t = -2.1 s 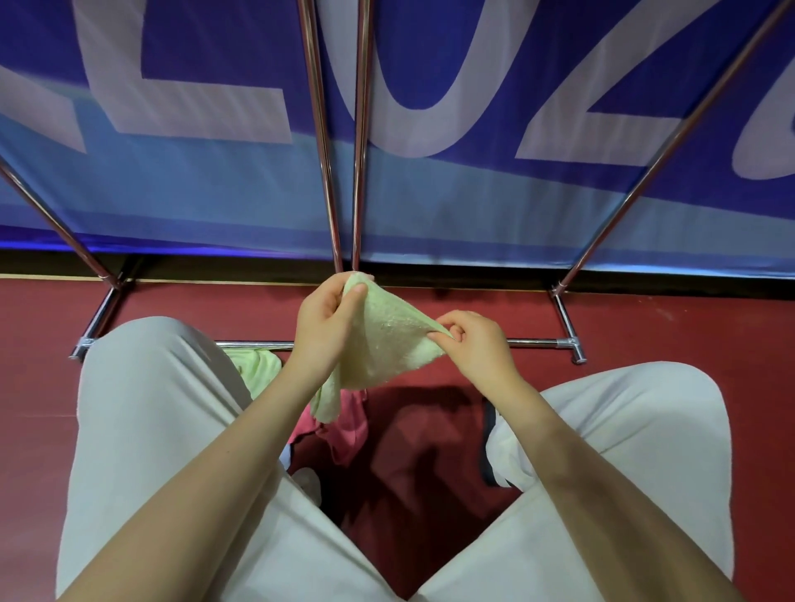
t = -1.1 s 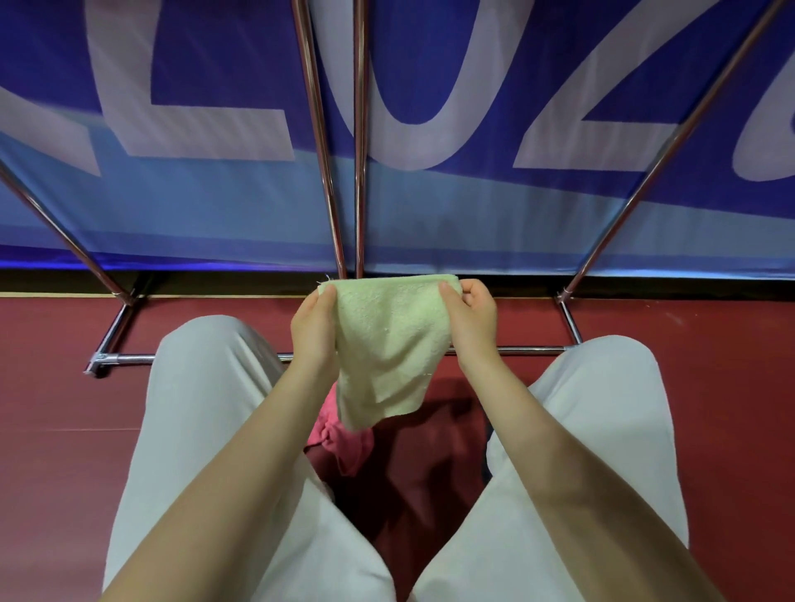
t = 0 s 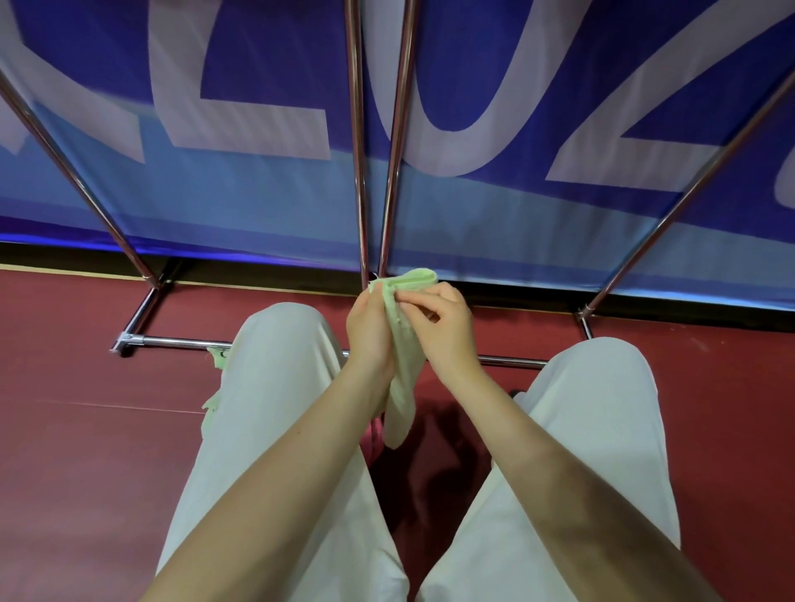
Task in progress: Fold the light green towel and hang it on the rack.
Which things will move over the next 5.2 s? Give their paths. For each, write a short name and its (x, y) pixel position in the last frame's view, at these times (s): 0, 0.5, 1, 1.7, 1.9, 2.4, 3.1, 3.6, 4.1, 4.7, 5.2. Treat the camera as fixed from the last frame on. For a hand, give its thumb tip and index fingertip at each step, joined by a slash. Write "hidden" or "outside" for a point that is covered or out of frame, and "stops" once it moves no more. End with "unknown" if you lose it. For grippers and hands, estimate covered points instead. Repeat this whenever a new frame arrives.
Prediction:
light green towel: (405, 354) (418, 351) (428, 365) (386, 321) (377, 315) (351, 311) (430, 303) (662, 122) outside outside outside
left hand: (397, 292)/(408, 289) (411, 289)/(418, 289) (413, 288)/(429, 287) (353, 250)/(368, 247) (340, 248)/(356, 246) (291, 249)/(306, 244) (348, 258)/(347, 239) (521, 142)/(543, 129) outside outside outside
right hand: (401, 302)/(395, 291) (415, 298)/(422, 298) (440, 289)/(430, 290) (378, 354)/(381, 346) (368, 379)/(373, 368) (392, 362)/(385, 345) (486, 306)/(479, 306) (750, 41)/(726, 57) outside outside outside

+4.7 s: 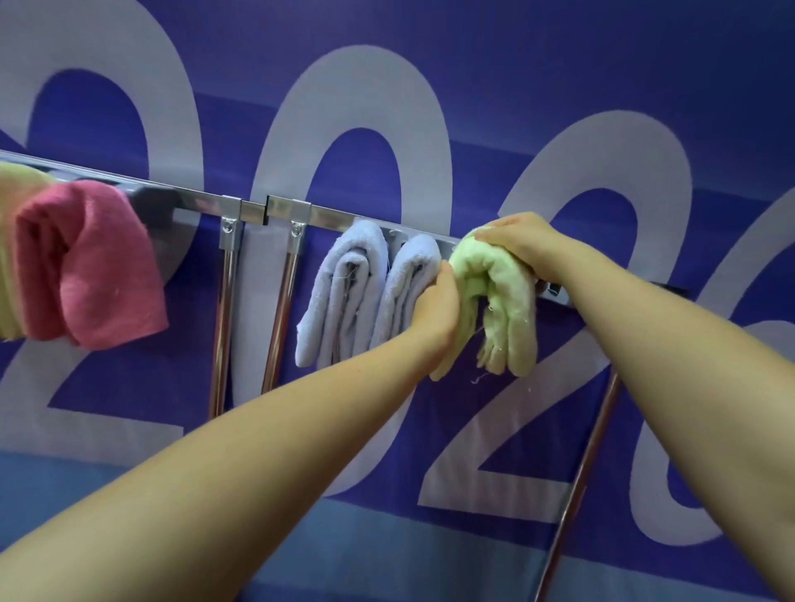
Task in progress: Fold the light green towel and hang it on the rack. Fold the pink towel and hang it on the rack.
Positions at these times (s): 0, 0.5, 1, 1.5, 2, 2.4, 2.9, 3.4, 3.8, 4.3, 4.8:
light green towel: (494, 298) (490, 315) (489, 332) (480, 331) stops
left hand: (451, 262)/(479, 285) (461, 260)/(484, 272) (490, 362)/(486, 394) (457, 278)/(478, 283) (281, 403)/(301, 441) outside outside outside outside outside (196, 482)/(190, 483)
right hand: (477, 236)/(467, 243) (477, 258)/(484, 264) (486, 267)/(473, 273) (506, 298)/(488, 300) (369, 483)/(349, 497) outside outside outside outside outside outside

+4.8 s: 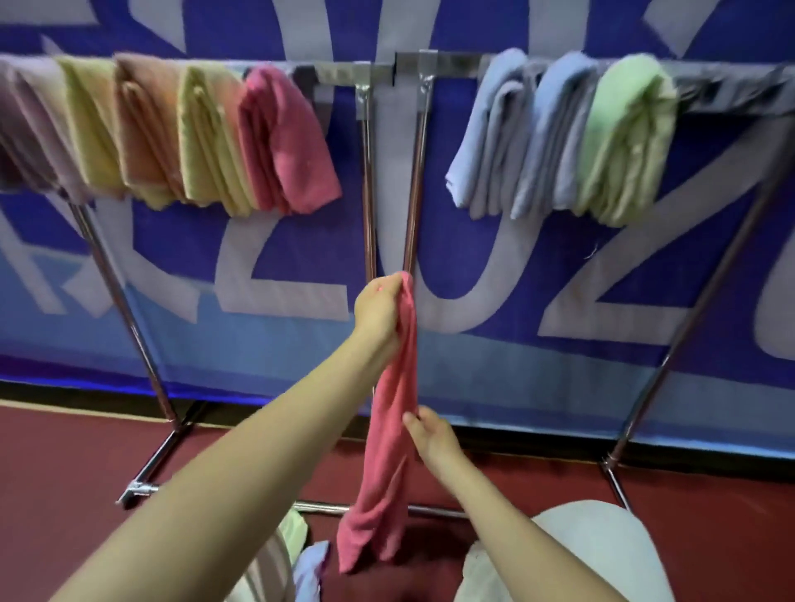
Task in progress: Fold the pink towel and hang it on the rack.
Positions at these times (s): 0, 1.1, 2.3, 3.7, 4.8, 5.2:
pink towel: (389, 434) (451, 443) (422, 452) (454, 464) (429, 450) (422, 450)
left hand: (409, 288)/(406, 289) (418, 353)/(423, 356) (413, 369)/(419, 370) (455, 391)/(461, 403) (389, 365)/(394, 370) (342, 362)/(349, 364)
right hand: (406, 417)/(399, 417) (474, 359)/(468, 364) (428, 420)/(427, 424) (468, 388)/(461, 389) (457, 408)/(456, 411) (453, 413)/(456, 419)

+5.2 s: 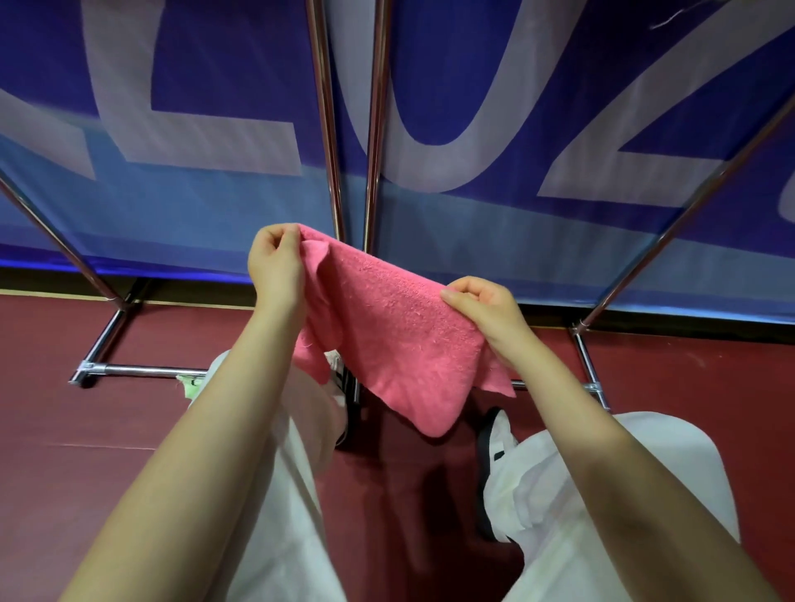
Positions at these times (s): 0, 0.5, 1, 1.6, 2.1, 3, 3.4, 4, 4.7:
pink towel: (397, 335) (446, 338) (442, 338) (431, 305) (425, 315) (450, 345) (453, 321) (455, 357) (432, 329)
left hand: (291, 229)/(299, 232) (389, 277)/(397, 268) (439, 248)/(447, 272) (369, 228)/(373, 239) (346, 244)/(354, 247) (428, 263)/(435, 262) (441, 261)/(445, 249) (442, 260)/(448, 256) (427, 250)/(437, 247)
right hand: (437, 293)/(440, 300) (455, 279)/(452, 283) (458, 251)/(452, 253) (456, 278)/(458, 292) (502, 284)/(496, 284) (475, 266)/(470, 267) (457, 262)/(459, 268) (443, 248)/(451, 265) (438, 265)/(438, 270)

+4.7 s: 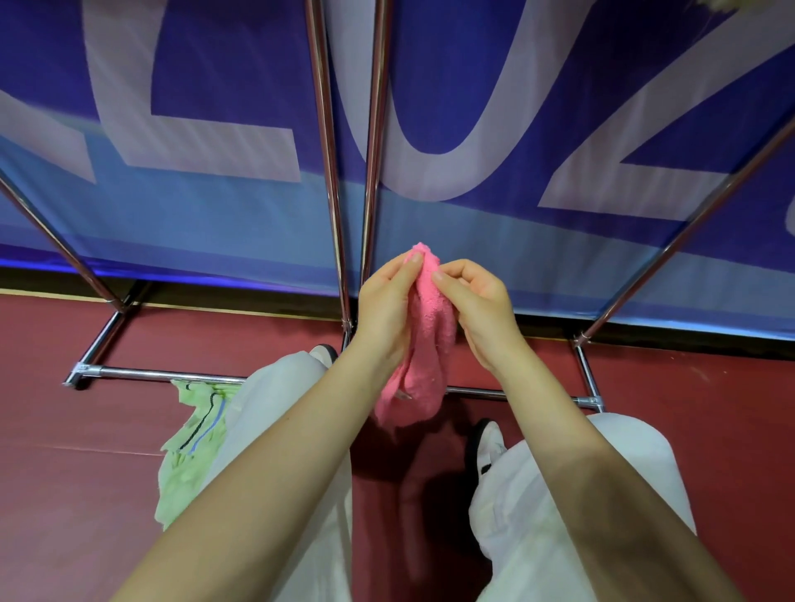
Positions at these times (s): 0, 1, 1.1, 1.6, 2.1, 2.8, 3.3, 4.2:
pink towel: (425, 341) (366, 353) (373, 350) (386, 352) (418, 348) (428, 358) (430, 346) (409, 357)
left hand: (421, 261)/(431, 257) (297, 223)/(309, 223) (306, 224)/(313, 224) (271, 247)/(274, 245) (258, 271)/(263, 267) (307, 270)/(321, 280) (379, 285)/(386, 285) (402, 282)/(415, 275)
right hand: (431, 276)/(432, 282) (451, 375)/(458, 373) (468, 367)/(475, 367) (503, 343)/(508, 346) (547, 285)/(553, 292) (551, 298)/(557, 306) (487, 287)/(492, 290) (425, 287)/(411, 273)

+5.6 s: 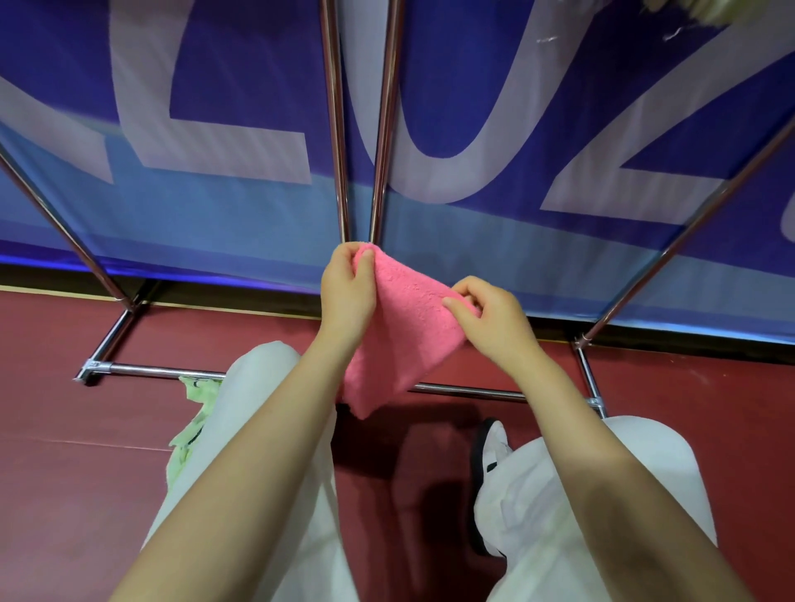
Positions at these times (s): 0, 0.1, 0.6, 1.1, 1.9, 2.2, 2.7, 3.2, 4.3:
pink towel: (402, 329) (413, 328) (424, 334) (435, 325) (421, 329) (419, 330) (426, 336) (437, 341) (378, 311)
left hand: (364, 249)/(370, 246) (372, 248)/(378, 247) (406, 257)/(415, 252) (377, 252)/(383, 248) (404, 274)/(417, 268) (400, 268)/(413, 263) (410, 265)/(426, 262) (415, 261)/(428, 260) (281, 244)/(289, 248)
right hand: (443, 299)/(450, 304) (460, 291)/(464, 295) (473, 309)/(487, 310) (484, 275)/(486, 274) (433, 267)/(436, 277) (431, 280)/(420, 271) (429, 281)/(434, 275) (454, 259)/(446, 264) (419, 301)/(423, 326)

